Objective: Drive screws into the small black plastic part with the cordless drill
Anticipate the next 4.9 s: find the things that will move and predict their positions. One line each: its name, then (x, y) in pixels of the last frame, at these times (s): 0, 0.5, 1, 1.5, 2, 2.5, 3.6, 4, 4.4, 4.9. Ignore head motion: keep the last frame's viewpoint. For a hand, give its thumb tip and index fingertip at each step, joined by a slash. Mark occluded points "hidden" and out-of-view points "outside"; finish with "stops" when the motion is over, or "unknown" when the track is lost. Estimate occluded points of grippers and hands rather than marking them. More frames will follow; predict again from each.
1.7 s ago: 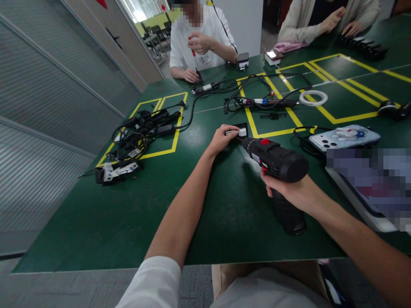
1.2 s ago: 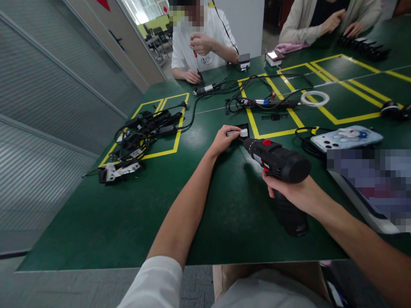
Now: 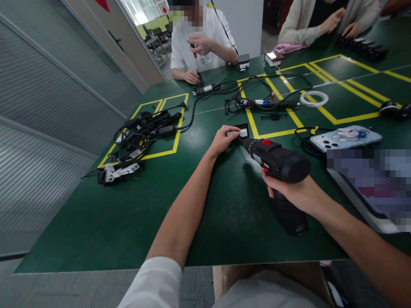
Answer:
right hand: (264, 180)/(263, 184) (264, 181)/(265, 186) (263, 180)/(262, 183) (264, 180)/(264, 184) (263, 180)/(261, 181) (264, 181)/(264, 185) (262, 182)/(264, 187) (262, 183)/(262, 182) (263, 183)/(269, 191) (263, 183)/(265, 185)

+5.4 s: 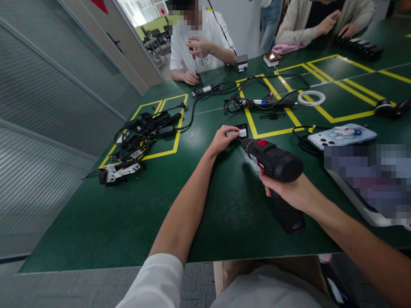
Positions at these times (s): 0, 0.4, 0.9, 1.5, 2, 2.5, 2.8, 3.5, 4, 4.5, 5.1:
black cordless drill: (278, 169) (278, 168) (279, 168) (279, 168) (277, 168) (277, 169) (276, 169) (275, 169) (276, 169) (256, 190) (259, 192)
right hand: (260, 180)/(263, 181) (260, 181)/(264, 183) (260, 180)/(265, 183) (261, 180)/(268, 186) (261, 180)/(263, 180) (261, 180)/(263, 179) (261, 180)/(261, 176) (261, 180)/(257, 165) (260, 180)/(256, 164) (264, 199)/(260, 163) (247, 205)/(257, 163)

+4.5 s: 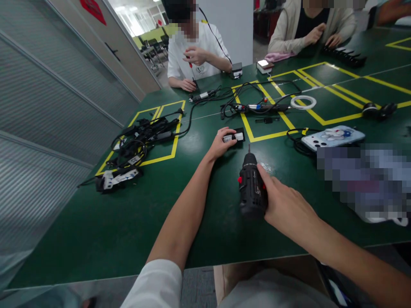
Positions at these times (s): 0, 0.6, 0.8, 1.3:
small black plastic part with white patches: (234, 136) (234, 138) (234, 137) (236, 144)
left hand: (236, 141)/(235, 133) (235, 145)/(236, 135) (234, 144)/(235, 135) (244, 147)/(243, 133)
right hand: (262, 201)/(257, 165) (246, 207)/(254, 166) (242, 201)/(255, 165) (232, 121)/(231, 132)

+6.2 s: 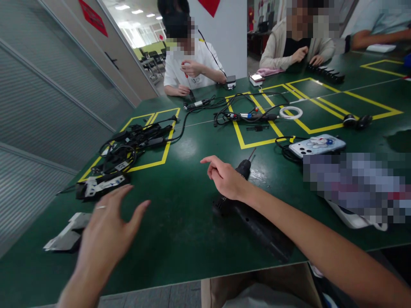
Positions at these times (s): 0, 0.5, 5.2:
left hand: (144, 205)/(130, 187) (217, 186)/(222, 170) unknown
right hand: (213, 170)/(201, 163) (213, 179)/(203, 156) (202, 184)/(193, 180)

